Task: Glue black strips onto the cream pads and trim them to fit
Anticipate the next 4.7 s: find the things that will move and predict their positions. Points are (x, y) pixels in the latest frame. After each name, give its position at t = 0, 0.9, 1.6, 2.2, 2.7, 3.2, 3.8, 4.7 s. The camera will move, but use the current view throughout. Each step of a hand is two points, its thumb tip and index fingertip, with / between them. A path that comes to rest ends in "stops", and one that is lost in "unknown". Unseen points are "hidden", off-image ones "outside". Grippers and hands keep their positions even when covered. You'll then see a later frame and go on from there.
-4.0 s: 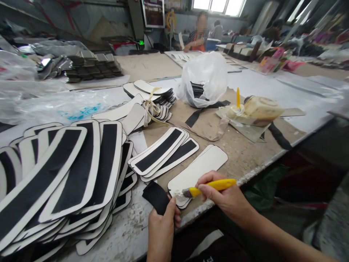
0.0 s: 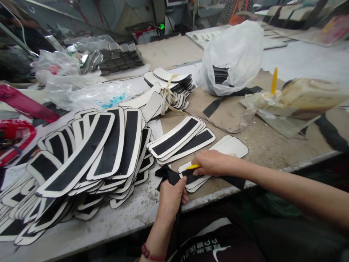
yellow-handled glue brush: (195, 167) (233, 148) (235, 142) (234, 142) (235, 141) (242, 139) (252, 139) (272, 149)
bunch of black strips: (168, 176) (168, 175) (170, 174) (170, 174) (170, 174) (170, 173) (167, 176) (151, 190)
cream pad: (218, 151) (218, 151) (218, 151) (218, 151) (218, 151) (218, 151) (218, 151) (215, 166)
black strip: (217, 175) (209, 164) (207, 163) (207, 163) (205, 166) (209, 163) (214, 162) (215, 166)
right hand: (196, 174)/(197, 170) (228, 155)/(230, 155) (229, 147)/(233, 147) (228, 148)/(232, 147) (230, 148)/(234, 146) (234, 146)/(240, 142) (236, 144)/(249, 143) (245, 145)/(254, 147)

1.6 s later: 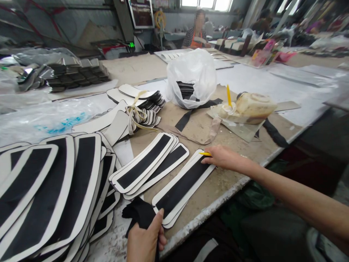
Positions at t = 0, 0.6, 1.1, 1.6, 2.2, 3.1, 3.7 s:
yellow-handled glue brush: (208, 154) (207, 154) (208, 153) (213, 151) (220, 151) (236, 165) (226, 173)
bunch of black strips: (140, 213) (141, 212) (141, 211) (140, 211) (138, 216) (108, 253) outside
cream pad: (184, 185) (184, 185) (184, 185) (184, 185) (184, 185) (187, 194) (170, 209)
black strip: (184, 185) (184, 185) (184, 186) (186, 184) (190, 182) (187, 195) (169, 209)
right hand: (203, 161)/(207, 160) (203, 161)/(207, 159) (204, 161)/(208, 158) (207, 159)/(212, 154) (209, 158)/(219, 155) (213, 165)/(221, 164) (203, 176)/(216, 178)

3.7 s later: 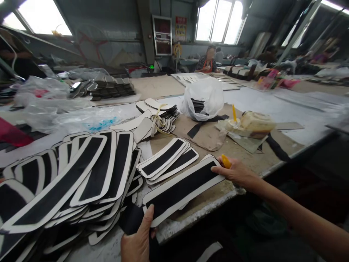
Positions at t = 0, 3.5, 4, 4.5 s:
yellow-handled glue brush: (228, 166) (244, 114) (244, 114) (260, 126)
bunch of black strips: (132, 218) hidden hidden (159, 194)
right hand: (210, 167)/(221, 171) (238, 113)/(239, 114) (240, 116)/(238, 117) (257, 123)/(256, 125)

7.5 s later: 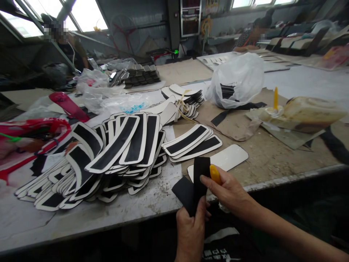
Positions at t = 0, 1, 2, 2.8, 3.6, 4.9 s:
yellow-handled glue brush: (216, 177) (204, 161) (201, 164) (242, 148) (234, 148) (243, 141)
bunch of black strips: (184, 194) (176, 171) stops
black strip: (201, 178) (216, 171) (215, 171) (216, 165) stops
left hand: (204, 196)/(207, 207) (191, 174)/(190, 184) (194, 171)/(193, 184) (192, 173)/(190, 188) stops
right hand: (201, 176)/(206, 183) (202, 170)/(209, 169) (200, 169)/(205, 170) (235, 155)/(241, 158) (232, 151)/(236, 151) (235, 145)/(244, 149)

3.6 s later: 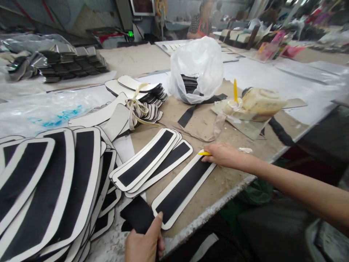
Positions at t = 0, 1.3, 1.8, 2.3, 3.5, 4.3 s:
yellow-handled glue brush: (206, 154) (213, 147) (235, 170) hidden (241, 187) (242, 196)
bunch of black strips: (139, 215) (137, 215) (122, 242) outside outside outside
cream pad: (184, 187) (184, 187) (194, 207) (191, 240) (185, 244) (186, 250)
black strip: (184, 187) (186, 187) (195, 196) (190, 220) (187, 223) (187, 226)
left hand: (163, 208)/(161, 242) (162, 209)/(162, 240) (147, 235)/outside (147, 257)/(141, 261) outside/(139, 257) outside/(137, 260)
right hand: (204, 159)/(208, 157) (206, 154)/(215, 156) (219, 161)/(220, 164) unknown

